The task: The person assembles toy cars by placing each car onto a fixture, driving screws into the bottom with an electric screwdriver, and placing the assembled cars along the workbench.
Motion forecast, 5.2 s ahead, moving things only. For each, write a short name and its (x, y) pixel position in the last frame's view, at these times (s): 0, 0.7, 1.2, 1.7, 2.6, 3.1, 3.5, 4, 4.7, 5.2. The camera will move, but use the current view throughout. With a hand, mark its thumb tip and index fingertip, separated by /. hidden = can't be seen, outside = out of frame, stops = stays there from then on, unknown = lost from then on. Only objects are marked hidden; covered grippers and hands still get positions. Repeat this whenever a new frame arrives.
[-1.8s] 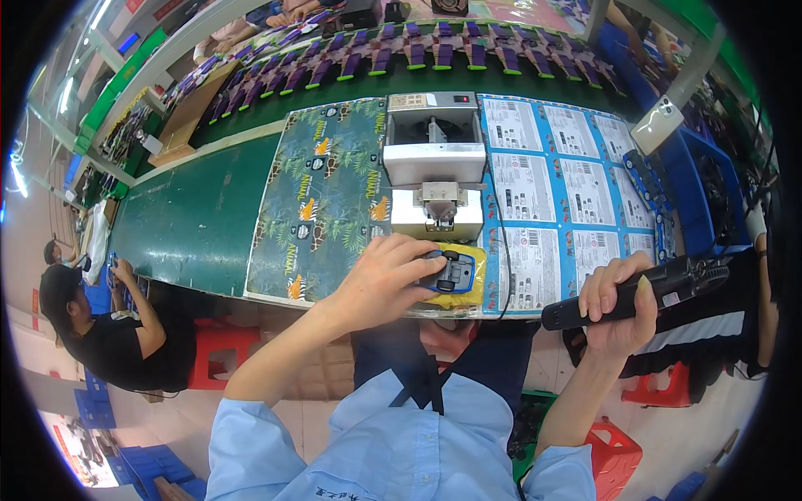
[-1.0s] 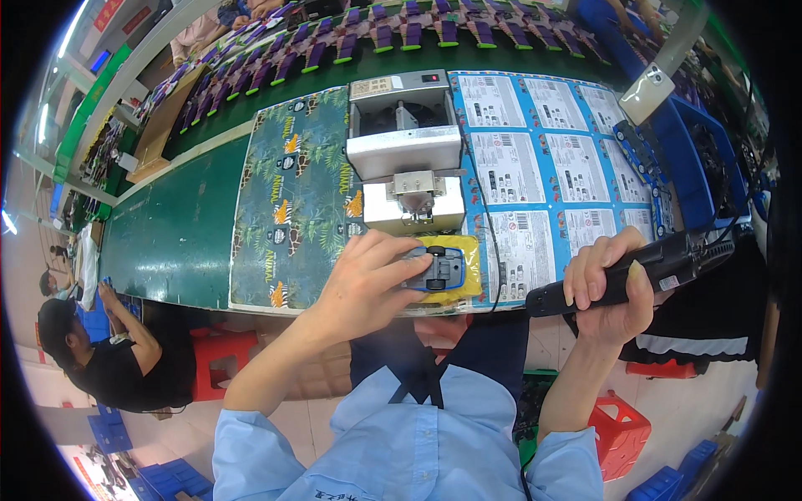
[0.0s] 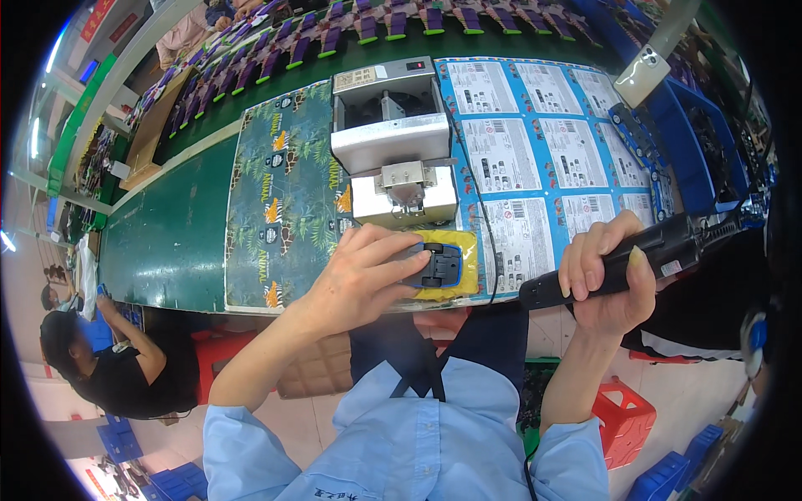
black electric screwdriver: (620, 264) (608, 267) (527, 214) (517, 226) (463, 237) (557, 261) (525, 249) (468, 230) (366, 228) (430, 158)
left hand: (404, 294)/(426, 259) (442, 316)/(438, 265) (441, 288)/(446, 256) (420, 312)/(401, 256) (394, 289)/(383, 256) (449, 314)/(436, 266) (448, 306)/(438, 259) (444, 291)/(445, 258) (448, 297)/(452, 268) (445, 288)/(448, 263)
right hand: (637, 255)/(611, 248) (647, 245)/(611, 243) (610, 184)/(550, 172) (590, 194)/(538, 179) (477, 224)/(467, 207) (600, 256)/(557, 221) (510, 231)/(501, 218) (511, 226)/(479, 183) (350, 225)/(367, 206) (407, 142)/(419, 130)

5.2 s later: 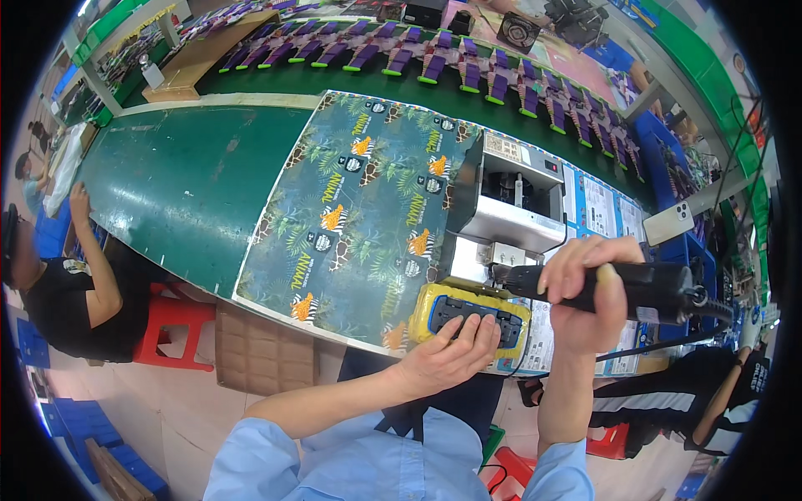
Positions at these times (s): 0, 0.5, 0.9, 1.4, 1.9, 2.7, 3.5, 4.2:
black electric screwdriver: (604, 288) (634, 318) (618, 346) hidden hidden (586, 261) (504, 314) (507, 310)
blue toy car: (475, 323) (477, 321) (477, 321) (490, 317) (505, 325) (480, 317) (493, 320) (497, 328)
left hand: (479, 350)/(493, 331) (479, 352)/(494, 329) (474, 350)/(494, 329) (497, 340)/(501, 320) (502, 343)/(510, 324) (485, 346)/(499, 324) (490, 359)/(502, 343) (496, 356)/(501, 347)
right hand: (598, 270)/(598, 260) (638, 303)/(621, 292) (621, 343)/(606, 324) unknown

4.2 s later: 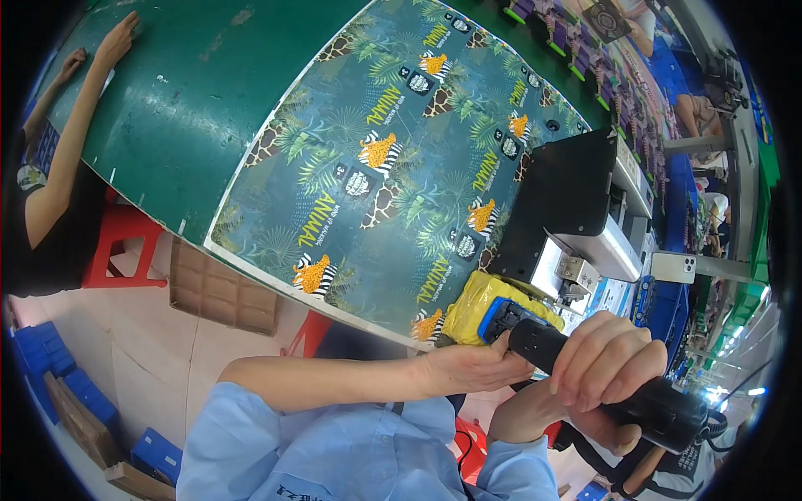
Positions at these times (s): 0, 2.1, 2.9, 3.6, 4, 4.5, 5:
black electric screwdriver: (614, 382) (617, 368) (612, 351) (609, 345) (608, 343) (603, 337) (598, 332)
blue toy car: (520, 332) (570, 382) (408, 311) (327, 279) (337, 308) (422, 236) (211, 118)
left hand: (512, 362)/(521, 354) (501, 350)/(533, 316) (346, 231)/(415, 234) (300, 218)/(359, 207) (321, 246)/(346, 213) (430, 238)/(426, 179) (221, 142)/(250, 77)
right hand: (614, 445)/(619, 389) (622, 353)/(620, 346) (631, 335)/(620, 336) (631, 331)/(622, 330) (627, 332)/(620, 328) unknown

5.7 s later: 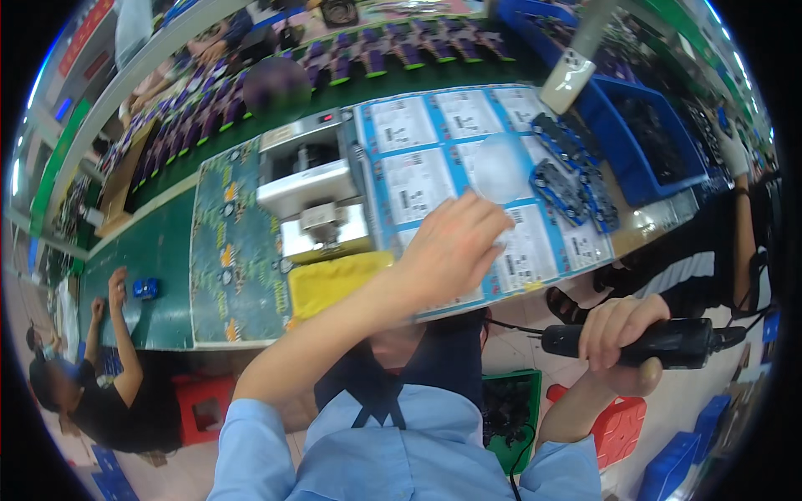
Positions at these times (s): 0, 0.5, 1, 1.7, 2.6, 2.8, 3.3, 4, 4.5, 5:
black electric screwdriver: (633, 342) (655, 328) (578, 337) (440, 272) (340, 199) (338, 220) (297, 195) (335, 238) (395, 248) (471, 254)
blue toy car: (559, 193) (560, 209) (336, 290) (330, 285) (326, 288) (326, 287) (332, 287) stops
left hand: (491, 251)/(503, 230) (535, 224)/(549, 202) (341, 309)/(341, 280) (370, 319)/(359, 285) (371, 308)/(369, 284) stops
right hand: (650, 371)/(633, 326) (638, 370)/(640, 319) (590, 365)/(568, 318) (486, 266)/(451, 236) (328, 170)/(331, 182) (344, 180)/(329, 183) (261, 202)/(282, 192) (314, 229)/(331, 220) (434, 226)/(396, 212) (532, 224)/(481, 225)

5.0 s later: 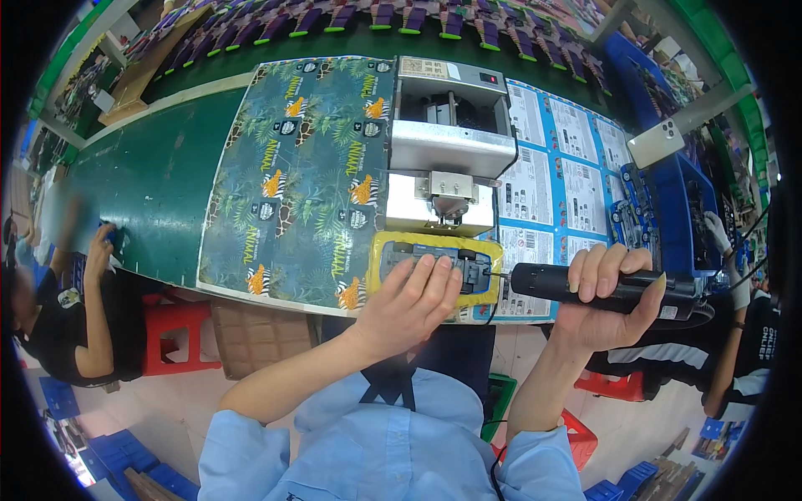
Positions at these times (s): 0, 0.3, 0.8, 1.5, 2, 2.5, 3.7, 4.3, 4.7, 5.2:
black electric screwdriver: (608, 289) (608, 293) (610, 288) (611, 292) (607, 290) (598, 283) (595, 277) (520, 189) (488, 254) (413, 252)
left hand: (443, 303)/(454, 274) (445, 305)/(458, 273) (446, 306)/(468, 276) (456, 309)/(474, 270) (449, 309)/(465, 271) (449, 307)/(468, 271) (456, 301)/(469, 272) (456, 302)/(469, 273) (457, 308)/(473, 278) (463, 314)/(472, 293)
right hand: (663, 286)/(630, 270) (665, 291)/(633, 277) (661, 283)/(631, 269) (665, 290)/(635, 275) (642, 287)/(617, 267) (616, 288)/(597, 258) (655, 341)/(621, 248) (516, 158)/(514, 163) (590, 247)/(513, 216) (416, 284)/(427, 233)

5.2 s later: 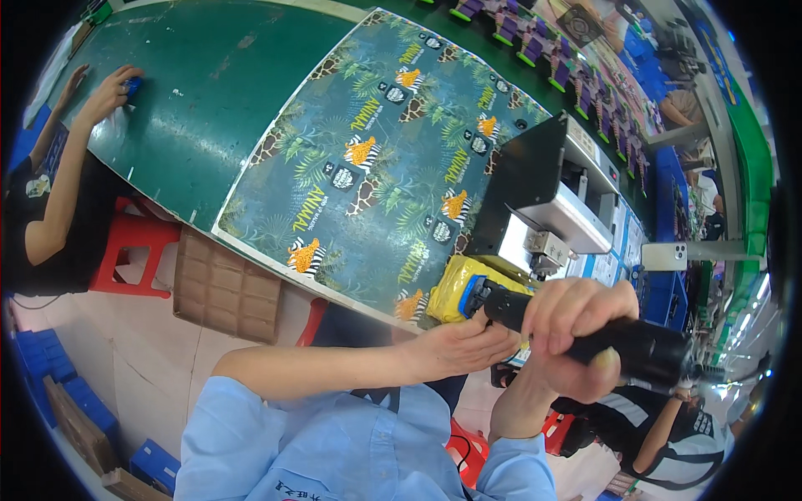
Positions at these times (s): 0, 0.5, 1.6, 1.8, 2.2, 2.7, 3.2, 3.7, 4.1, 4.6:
black electric screwdriver: (589, 332) (581, 331) (614, 364) (610, 359) (604, 356) (600, 355) (608, 380) (619, 455) (621, 448) (620, 432)
blue toy car: (499, 307) (501, 314) (507, 311) (517, 320) (546, 342) (240, 125) (102, 53) stops
blue toy car: hidden hidden hidden hidden hidden hidden hidden (604, 329) (595, 339) (506, 302)
left hand: (492, 349)/(509, 334) (493, 354)/(509, 342) (453, 319)/(478, 275) (480, 329)/(514, 294) (513, 341)/(560, 305) (197, 142)/(229, 89) (358, 227)/(383, 201) (597, 326)/(610, 331) (577, 347)/(601, 339) (484, 320)/(517, 305)
right hand: (600, 362)/(594, 317) (599, 402)/(592, 334) (624, 350)/(622, 345) (616, 344)/(614, 342) (614, 341)/(612, 338) (618, 341)/(611, 337) (623, 376)/(616, 367) (609, 468)/(618, 443) (618, 460)/(621, 436) (632, 446)/(627, 423)

